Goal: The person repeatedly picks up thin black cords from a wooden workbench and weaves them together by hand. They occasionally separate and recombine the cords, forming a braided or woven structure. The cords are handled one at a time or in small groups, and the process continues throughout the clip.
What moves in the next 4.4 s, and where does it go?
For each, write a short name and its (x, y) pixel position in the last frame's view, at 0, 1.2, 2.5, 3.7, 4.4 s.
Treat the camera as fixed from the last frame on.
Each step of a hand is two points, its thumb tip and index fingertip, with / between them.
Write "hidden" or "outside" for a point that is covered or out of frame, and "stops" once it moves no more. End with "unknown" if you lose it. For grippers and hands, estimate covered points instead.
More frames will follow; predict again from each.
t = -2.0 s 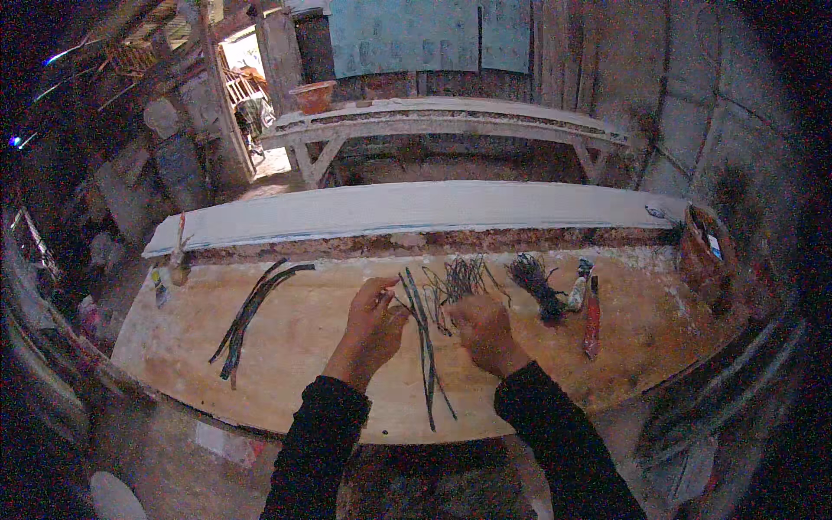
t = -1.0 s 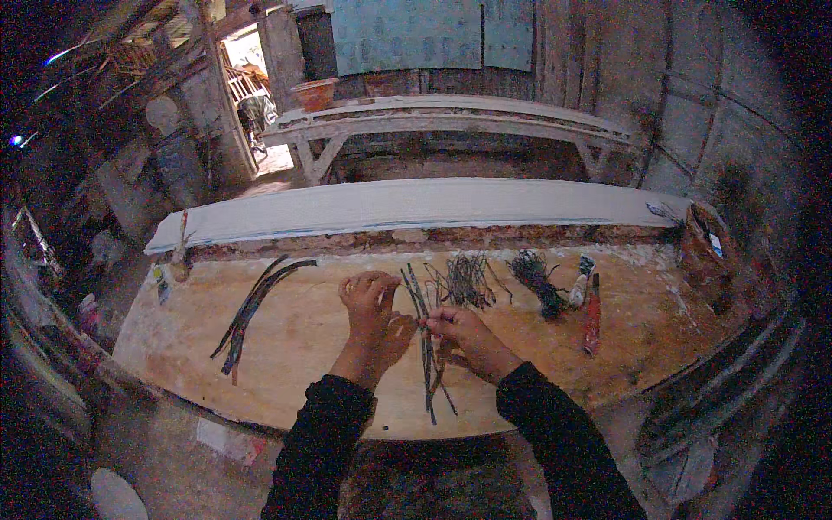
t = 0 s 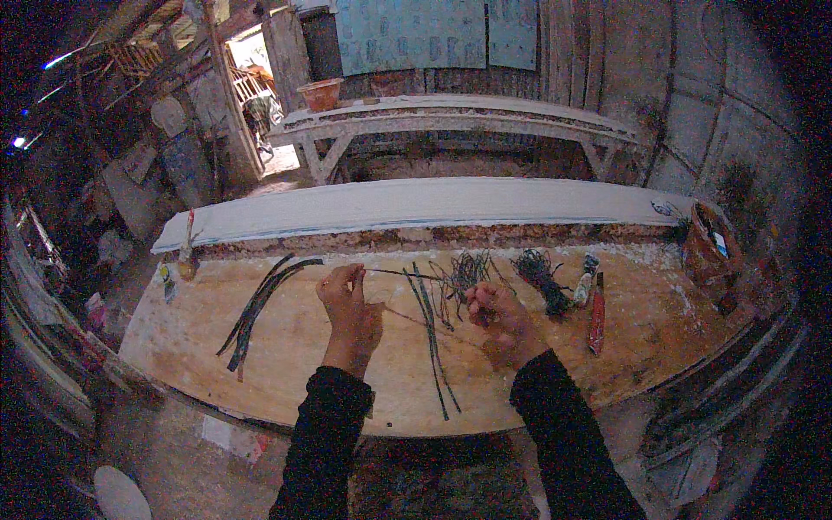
thin black cord: (411, 274) (447, 273) (444, 276) (419, 276) (414, 273)
left hand: (379, 301)/(361, 271) (443, 315)/(447, 312) (447, 315)/(447, 316) (430, 308)/(430, 309) (430, 306)/(426, 310)
right hand: (474, 288)/(465, 292) (442, 303)/(447, 307) (441, 308)/(451, 302) (436, 326)/(434, 313) (439, 324)/(438, 317)

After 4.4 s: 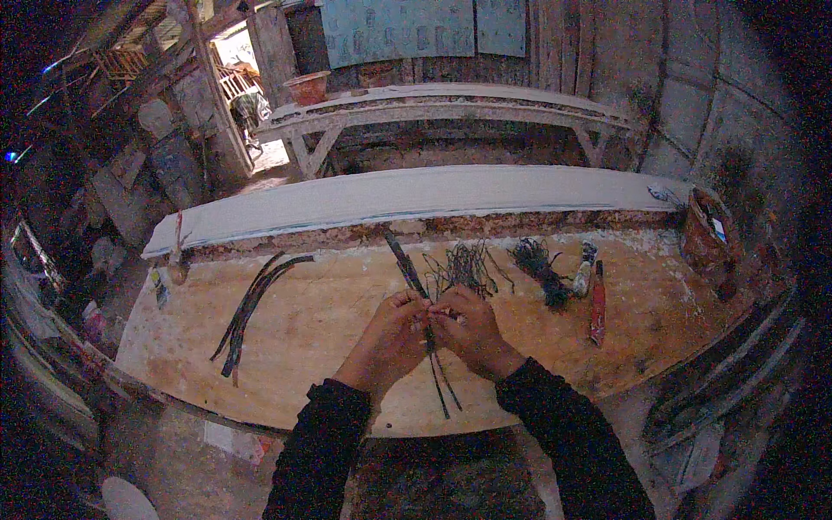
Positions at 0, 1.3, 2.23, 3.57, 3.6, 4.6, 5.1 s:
thin black cord: (408, 268) (425, 276) (431, 302) (434, 305) (436, 304) (430, 305) (437, 307)
left hand: (426, 301)/(422, 306) (426, 299)/(421, 297) (431, 303)/(420, 286) (429, 310)/(415, 281) (429, 310)/(416, 280) (424, 300)/(424, 300) (438, 304)/(439, 296)
right hand: (436, 320)/(434, 312) (438, 310)/(439, 302) (439, 312)/(435, 302) (435, 309)/(435, 302) (435, 307)/(436, 301) (434, 306)/(431, 305) (442, 303)/(444, 303)

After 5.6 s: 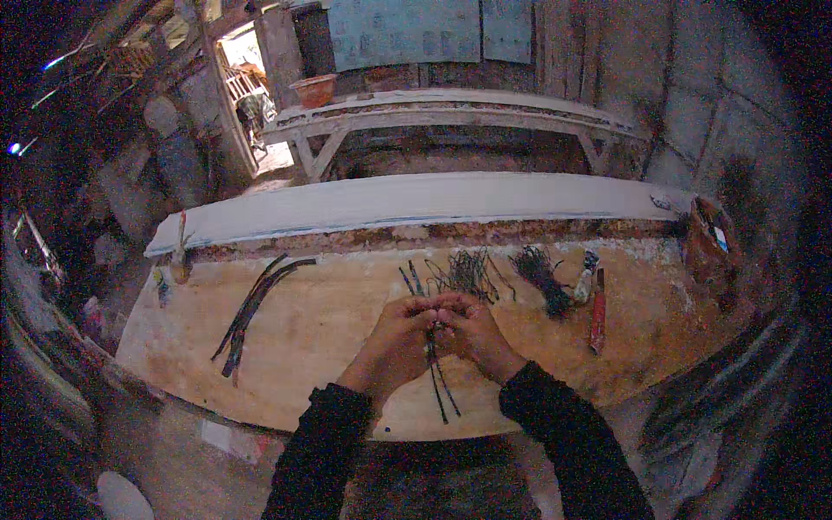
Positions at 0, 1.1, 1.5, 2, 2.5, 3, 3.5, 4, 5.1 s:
thin black cord: (434, 318) (427, 317) (429, 319) (426, 315) (438, 308) (442, 299) (438, 318) (468, 316) (422, 321)
left hand: (442, 310)/(448, 306) (421, 298)/(421, 299) (426, 301)/(427, 305) (421, 301)/(421, 303) (447, 323)/(452, 310) (426, 303)/(428, 304) (425, 302)/(424, 308) (458, 343)/(454, 344) (417, 296)/(412, 297)
right hand: (437, 312)/(436, 304) (432, 315)/(439, 310) (431, 316)/(436, 312) (428, 318)/(434, 309) (449, 298)/(454, 298) (462, 291)/(462, 285) (450, 316)/(448, 310) (469, 297)/(462, 282) (443, 352)/(440, 352)

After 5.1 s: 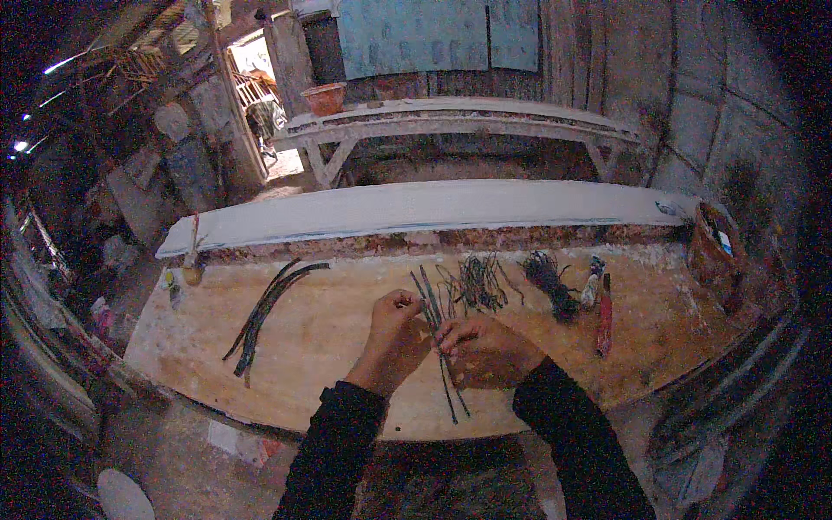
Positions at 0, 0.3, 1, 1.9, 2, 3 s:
thin black cord: (432, 325) (438, 329) (464, 312) (439, 334) (443, 333) (455, 301)
left hand: (427, 301)/(422, 302) (433, 303)/(427, 305) (451, 329)/(445, 332) (433, 311)/(426, 316) (436, 311)/(430, 316) (435, 305)/(427, 305)
right hand: (451, 354)/(448, 354) (449, 353)/(452, 348) (475, 293)/(473, 291) (451, 359)/(445, 357) (454, 357)/(452, 355) (475, 299)/(475, 293)

